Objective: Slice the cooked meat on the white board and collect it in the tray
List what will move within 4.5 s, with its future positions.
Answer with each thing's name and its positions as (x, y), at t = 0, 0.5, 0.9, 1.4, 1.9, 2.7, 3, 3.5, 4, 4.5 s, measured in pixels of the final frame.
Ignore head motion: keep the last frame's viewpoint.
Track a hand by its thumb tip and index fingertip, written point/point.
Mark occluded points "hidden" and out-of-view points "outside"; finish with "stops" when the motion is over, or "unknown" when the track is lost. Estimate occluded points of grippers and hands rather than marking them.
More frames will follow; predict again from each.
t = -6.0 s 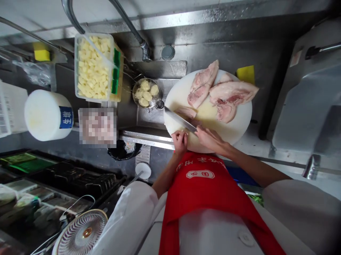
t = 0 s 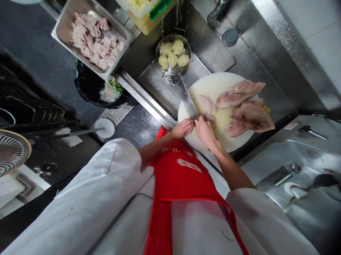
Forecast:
steel cleaver: (189, 97) (198, 126) (189, 99) (199, 133) (200, 117) (193, 123) (191, 126) (192, 130) (190, 124) (190, 115)
left hand: (193, 131)/(195, 128) (193, 131)/(195, 127) (191, 131)/(194, 128) (191, 131)/(194, 128) (190, 131)/(193, 128) (188, 131)/(191, 129) (188, 131)/(192, 128) (188, 131)/(191, 128) (187, 131)/(190, 128) (186, 131)/(188, 129)
right hand: (198, 123)/(200, 123) (208, 148)/(210, 149) (198, 122)/(200, 123) (205, 153)/(206, 155) (208, 141)/(209, 141) (202, 146)/(202, 144) (198, 148)/(198, 147) (199, 153)/(198, 150) (198, 146)/(197, 144) (197, 140)/(197, 137)

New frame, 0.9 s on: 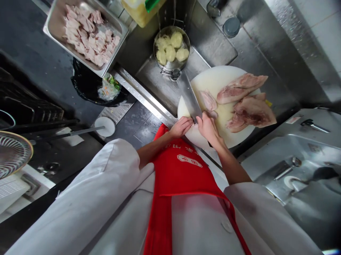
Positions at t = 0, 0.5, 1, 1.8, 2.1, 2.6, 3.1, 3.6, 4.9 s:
steel cleaver: (189, 96) (199, 131) (200, 114) (193, 120) (191, 123) (192, 127) (190, 121) (190, 112) (214, 154)
left hand: (191, 129)/(194, 125) (192, 128)/(194, 125) (190, 129)/(193, 126) (189, 128)/(191, 126) (188, 128)/(192, 125) (188, 128)/(191, 125) (187, 128)/(190, 126) (186, 128)/(188, 126) (215, 131)/(221, 123)
right hand: (199, 120)/(200, 120) (205, 150)/(207, 152) (208, 138)/(210, 138) (202, 143)/(203, 141) (199, 145)/(198, 144) (200, 151)/(199, 148) (199, 144)/(198, 141) (198, 137)/(197, 135) (206, 167)/(203, 173)

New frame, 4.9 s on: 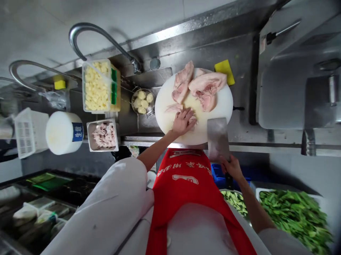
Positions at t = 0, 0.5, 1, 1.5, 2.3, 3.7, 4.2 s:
steel cleaver: (218, 138) (187, 134) (120, 143) (105, 140) (183, 142) (199, 122) (199, 122)
small piece of cooked pork: (188, 115) (185, 124) (109, 134) (97, 139) hidden hidden hidden
narrow strip of cooked pork: (174, 108) (174, 108) (174, 108) (174, 108) (174, 108) (176, 122) (177, 117)
left hand: (195, 122)/(194, 113) (192, 133)/(189, 121) (113, 135)/(106, 130) (99, 136)/(96, 134) (137, 112)/(141, 109) (171, 128)/(171, 122) (177, 121)/(176, 113)
right hand: (219, 155)/(225, 162) (181, 148)/(183, 151) (123, 149)/(125, 150) (111, 148)/(112, 148) (179, 161)/(181, 161) (211, 137)/(212, 138) (210, 137)/(212, 138)

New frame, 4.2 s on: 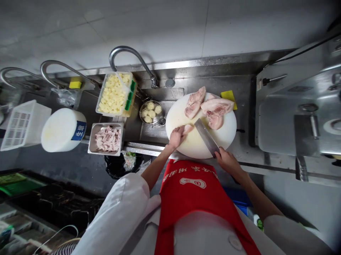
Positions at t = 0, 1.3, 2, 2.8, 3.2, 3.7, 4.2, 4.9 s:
steel cleaver: (206, 137) (198, 134) (197, 136) (197, 135) (196, 135) (192, 135) (195, 138) (187, 130)
left hand: (186, 134)/(186, 127) (187, 135)/(190, 132) (189, 135)/(188, 131) (187, 132)/(187, 130) (187, 133)/(189, 131) (188, 134)/(189, 132) stops
right hand: (216, 152)/(217, 154) (210, 150)/(211, 151) (209, 150)/(210, 152) (209, 151)/(210, 151) (210, 152)/(210, 151) (212, 156)/(209, 154) (212, 153)/(209, 151) (209, 151)/(206, 149)

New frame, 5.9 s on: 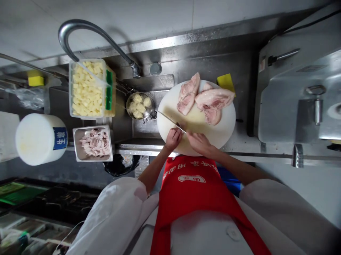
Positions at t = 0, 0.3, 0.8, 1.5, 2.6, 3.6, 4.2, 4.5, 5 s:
steel cleaver: (170, 120) (188, 135) (185, 131) (180, 127) (175, 125) (164, 120) (164, 119) (180, 129) (171, 121)
right hand: (194, 139)/(191, 135) (210, 153)/(206, 151) (203, 146)/(201, 144) (198, 144)/(200, 142) (191, 138)/(196, 137) (183, 135)/(186, 131) (181, 132)/(185, 130) (193, 142)/(197, 141) (187, 136)/(191, 133)

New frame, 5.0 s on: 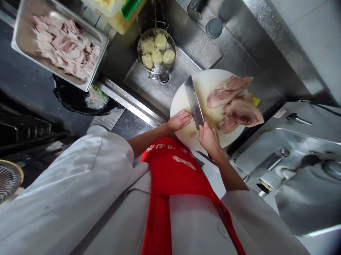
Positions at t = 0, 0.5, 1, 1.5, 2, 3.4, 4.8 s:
steel cleaver: (194, 102) (188, 91) (189, 92) (192, 110) (193, 112) (186, 98) (186, 96)
right hand: (200, 127)/(202, 126) (196, 120)/(197, 119) (194, 119)/(196, 116) (196, 131)/(197, 131) (198, 133)/(198, 133) (193, 125)/(194, 124) (192, 124)/(194, 123)

